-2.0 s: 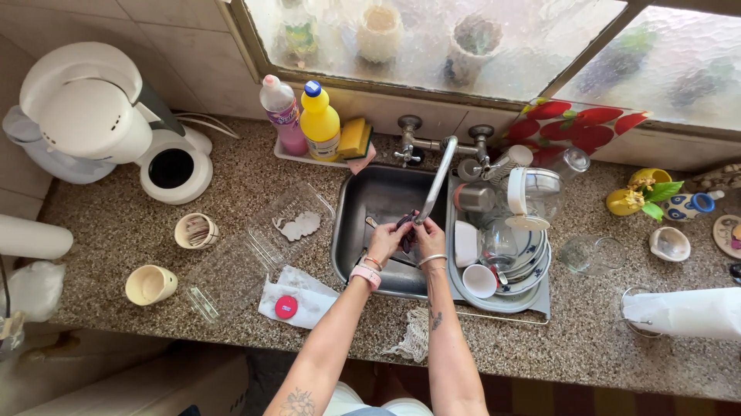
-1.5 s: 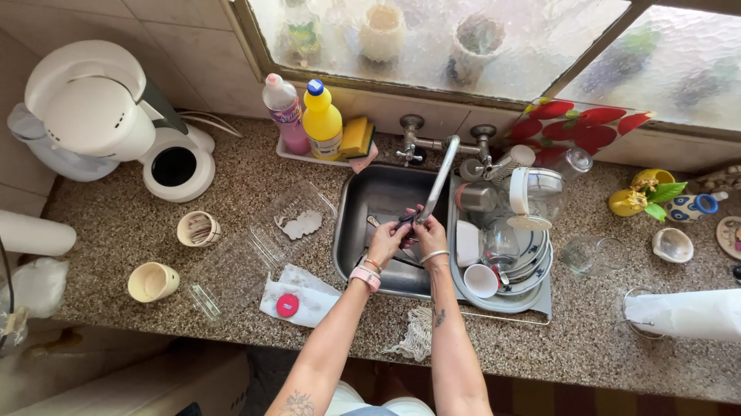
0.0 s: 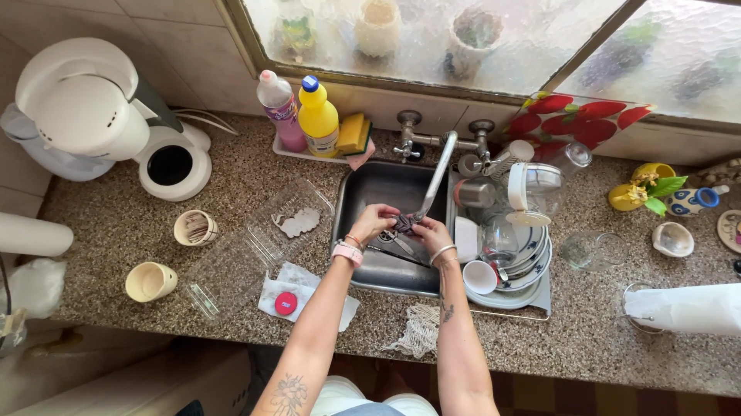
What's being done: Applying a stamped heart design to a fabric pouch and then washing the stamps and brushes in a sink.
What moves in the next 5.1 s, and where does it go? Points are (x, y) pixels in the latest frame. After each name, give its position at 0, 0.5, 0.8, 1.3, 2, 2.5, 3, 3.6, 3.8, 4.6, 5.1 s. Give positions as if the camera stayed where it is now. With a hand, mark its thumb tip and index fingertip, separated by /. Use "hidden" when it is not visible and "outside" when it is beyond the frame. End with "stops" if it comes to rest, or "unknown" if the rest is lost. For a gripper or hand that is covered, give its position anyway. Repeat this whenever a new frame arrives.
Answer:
left hand: (399, 221)/(403, 209) (403, 221)/(408, 211) (405, 218)/(408, 211) (404, 213)/(414, 211) (405, 211)/(413, 215) (408, 210)/(419, 214) (401, 222)/(413, 239) (396, 207)/(412, 225) (399, 205)/(410, 220) (407, 227)/(413, 233) (403, 216)/(405, 224)

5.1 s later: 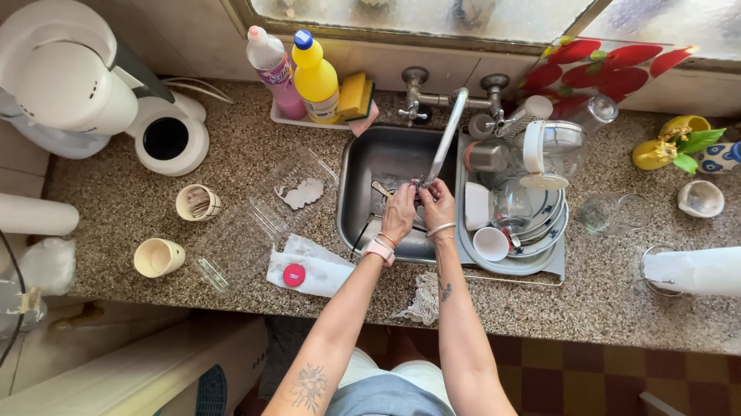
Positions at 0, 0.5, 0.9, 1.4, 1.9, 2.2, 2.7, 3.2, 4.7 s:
dark patterned stamp: (417, 192) (420, 188) (420, 196) (414, 193) (410, 190) (410, 187) (398, 179) (378, 187) (401, 200)
thin black paintbrush: hidden (413, 229) (413, 229) (413, 229) (413, 229) (416, 217) (420, 197) (411, 197) (423, 217)
left hand: (413, 184)/(415, 192) (421, 190)/(420, 186) (412, 196)/(417, 189) (412, 189)/(412, 186) (420, 202)/(413, 185) (424, 187)/(425, 188) (418, 176)/(416, 175) (392, 186)/(398, 192) (423, 202)/(424, 203)
right hand: (418, 185)/(422, 174) (427, 184)/(434, 173) (421, 190)/(434, 177) (413, 181)/(418, 181) (410, 200)/(413, 192) (404, 210)/(412, 205) (417, 204)/(422, 195) (407, 215)/(404, 207) (482, 134)/(483, 119)

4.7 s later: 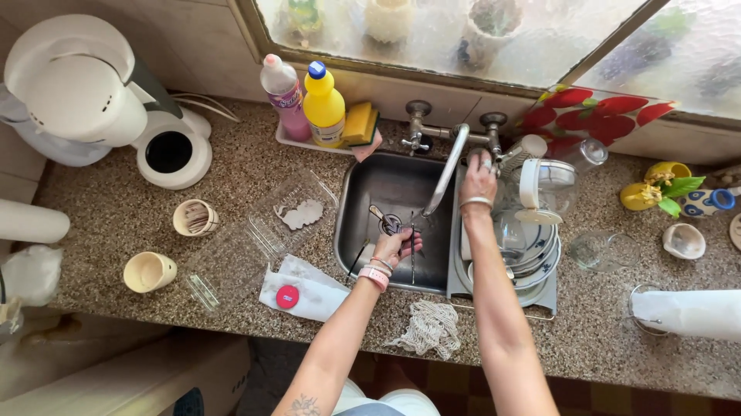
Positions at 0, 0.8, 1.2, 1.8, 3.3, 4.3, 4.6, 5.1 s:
dark patterned stamp: (393, 226) (387, 237) (384, 236) (391, 232) (395, 228) (400, 230) (399, 232) (398, 240)
thin black paintbrush: (413, 246) (402, 262) (394, 260) hidden (442, 231) (437, 222) (436, 221) (441, 213)
left hand: (414, 229)/(414, 230) (410, 237)/(406, 241) (401, 235)/(400, 236) (408, 236)/(406, 238) (399, 214)/(396, 214) (397, 215)/(406, 224) (398, 214)/(404, 222) (400, 226)/(409, 236)
right hand: (473, 167)/(475, 154) (404, 221)/(409, 222) (403, 222)/(409, 225) (403, 255)/(399, 237) (416, 226)/(417, 223) (412, 225)/(417, 230) (413, 221)/(417, 224) (421, 212)/(424, 218)

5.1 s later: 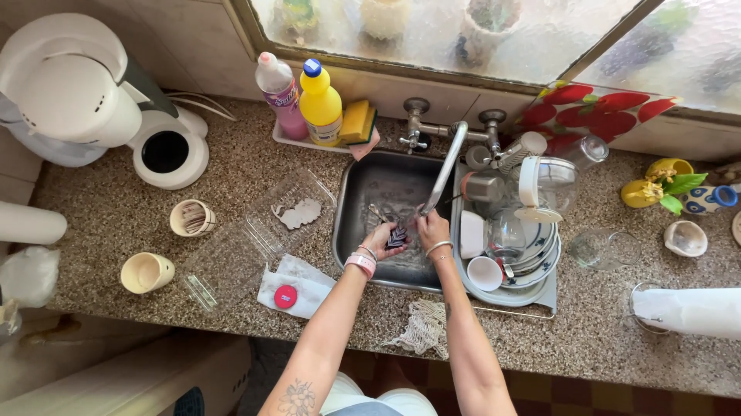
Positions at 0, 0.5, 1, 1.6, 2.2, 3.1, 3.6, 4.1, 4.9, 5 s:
left hand: (398, 222)/(407, 232) (396, 223)/(405, 235) (401, 216)/(411, 223) (401, 210)/(412, 213) (392, 210)/(404, 208) (395, 211)/(407, 210) (400, 216)/(408, 221) (398, 216)/(408, 223) (380, 212)/(370, 206) (368, 227)/(357, 214)
right hand: (419, 209)/(422, 215) (415, 204)/(418, 215) (412, 215)/(418, 225) (409, 214)/(417, 226) (424, 212)/(426, 215) (416, 213)/(419, 217) (411, 212)/(418, 222) (420, 209)/(422, 215) (392, 240)/(393, 245) (392, 237)/(395, 242)

